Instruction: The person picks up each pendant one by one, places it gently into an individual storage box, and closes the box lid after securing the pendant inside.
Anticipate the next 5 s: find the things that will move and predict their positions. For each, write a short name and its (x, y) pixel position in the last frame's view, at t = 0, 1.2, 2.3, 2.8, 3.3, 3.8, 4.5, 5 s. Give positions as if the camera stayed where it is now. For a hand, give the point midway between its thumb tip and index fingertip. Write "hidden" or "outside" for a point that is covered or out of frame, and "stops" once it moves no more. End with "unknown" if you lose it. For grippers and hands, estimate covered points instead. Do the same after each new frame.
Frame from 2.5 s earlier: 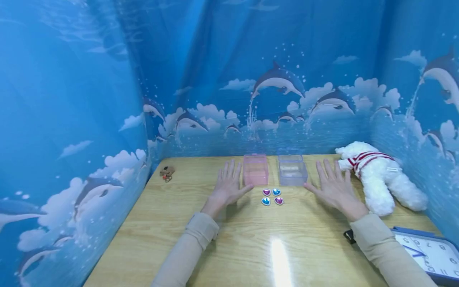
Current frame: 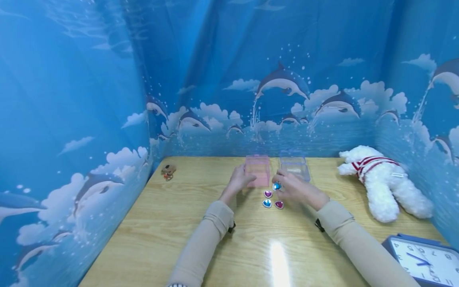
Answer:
blue heart pendant: (277, 187) (262, 164) (254, 170) (253, 175) (253, 174) (252, 175) (252, 176) (261, 176)
right hand: (275, 189) (261, 165) (250, 172) (253, 166) (258, 160) (251, 175) (251, 177) (254, 172)

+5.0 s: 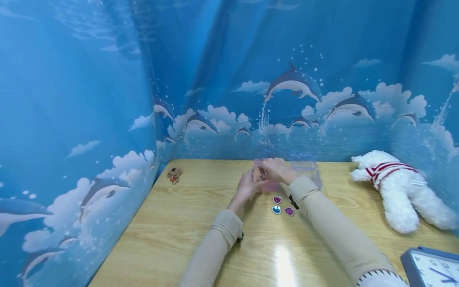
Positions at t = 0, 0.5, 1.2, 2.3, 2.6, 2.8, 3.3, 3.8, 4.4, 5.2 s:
blue heart pendant: (270, 181) (281, 183) (290, 199) stops
magenta heart pendant: (290, 211) (290, 211) (290, 211) (289, 211) (289, 210) (289, 209) (290, 206) (283, 183) (273, 169) (264, 171)
right hand: (263, 176) (278, 183) (289, 200) (288, 214) (289, 213) (288, 211) (288, 208) (281, 185) (270, 171) (261, 175)

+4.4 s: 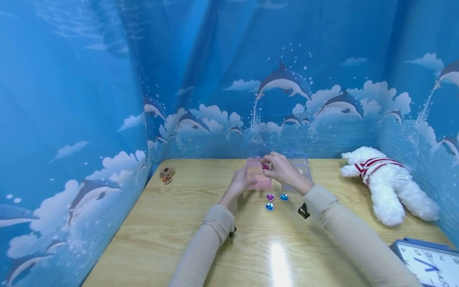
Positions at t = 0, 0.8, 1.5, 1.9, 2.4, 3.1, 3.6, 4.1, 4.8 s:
magenta heart pendant: (265, 167) (256, 169) (254, 173) (252, 178) stops
magenta heart pendant: (270, 197) (270, 197) (270, 197) (270, 197) (270, 197) (270, 197) (270, 199) (269, 197) (267, 179)
right hand: (262, 169) (253, 173) (252, 176) (257, 171) (262, 173) (267, 199) (266, 197) (267, 198) (263, 181)

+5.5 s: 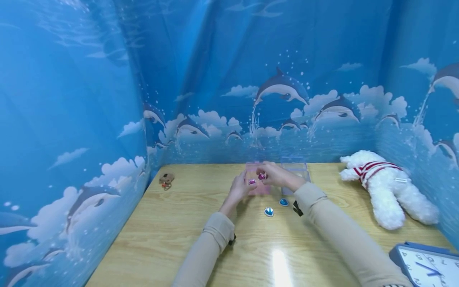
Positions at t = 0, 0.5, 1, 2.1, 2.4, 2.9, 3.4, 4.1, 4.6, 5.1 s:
blue heart pendant: (284, 202) (284, 202) (284, 202) (284, 202) (284, 202) (284, 202) (284, 202) (285, 203) (285, 198) (284, 187)
magenta heart pendant: (263, 176) (261, 178) (258, 188) stops
left hand: (250, 177) (250, 177) (250, 177) (245, 176) (245, 174) (272, 180) (288, 197) (283, 207) (284, 203) (287, 189)
right hand: (259, 179) (259, 180) (259, 179) (300, 167) (301, 175) (301, 176) (301, 177) (302, 177) (304, 180) (304, 180)

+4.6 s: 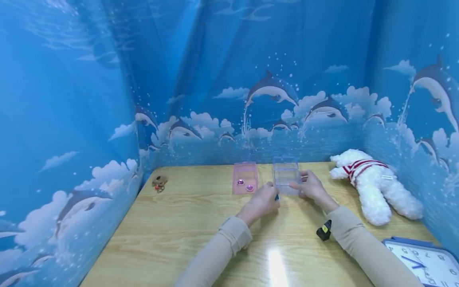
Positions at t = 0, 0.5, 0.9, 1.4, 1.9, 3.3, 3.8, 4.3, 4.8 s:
blue heart pendant: (277, 197) (276, 187) (277, 179) (277, 175) (279, 173) (277, 183) stops
left hand: (276, 202) (278, 188) (279, 180) (279, 176) (281, 175) (275, 171) (271, 189) (266, 211) (262, 215)

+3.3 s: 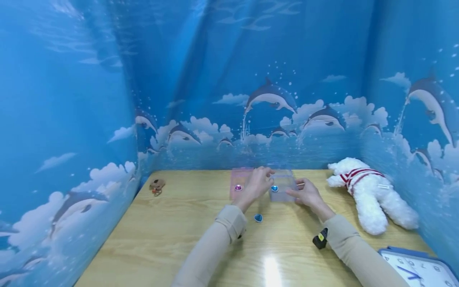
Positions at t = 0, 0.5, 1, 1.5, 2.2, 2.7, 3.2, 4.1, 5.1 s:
blue heart pendant: (258, 218) (258, 218) (258, 218) (258, 217) (261, 214) (266, 200) (271, 190) (279, 182) (289, 194)
left hand: (273, 177) (268, 194) (263, 217) (259, 221) (262, 217) (270, 204) (275, 193) (283, 184) (286, 182)

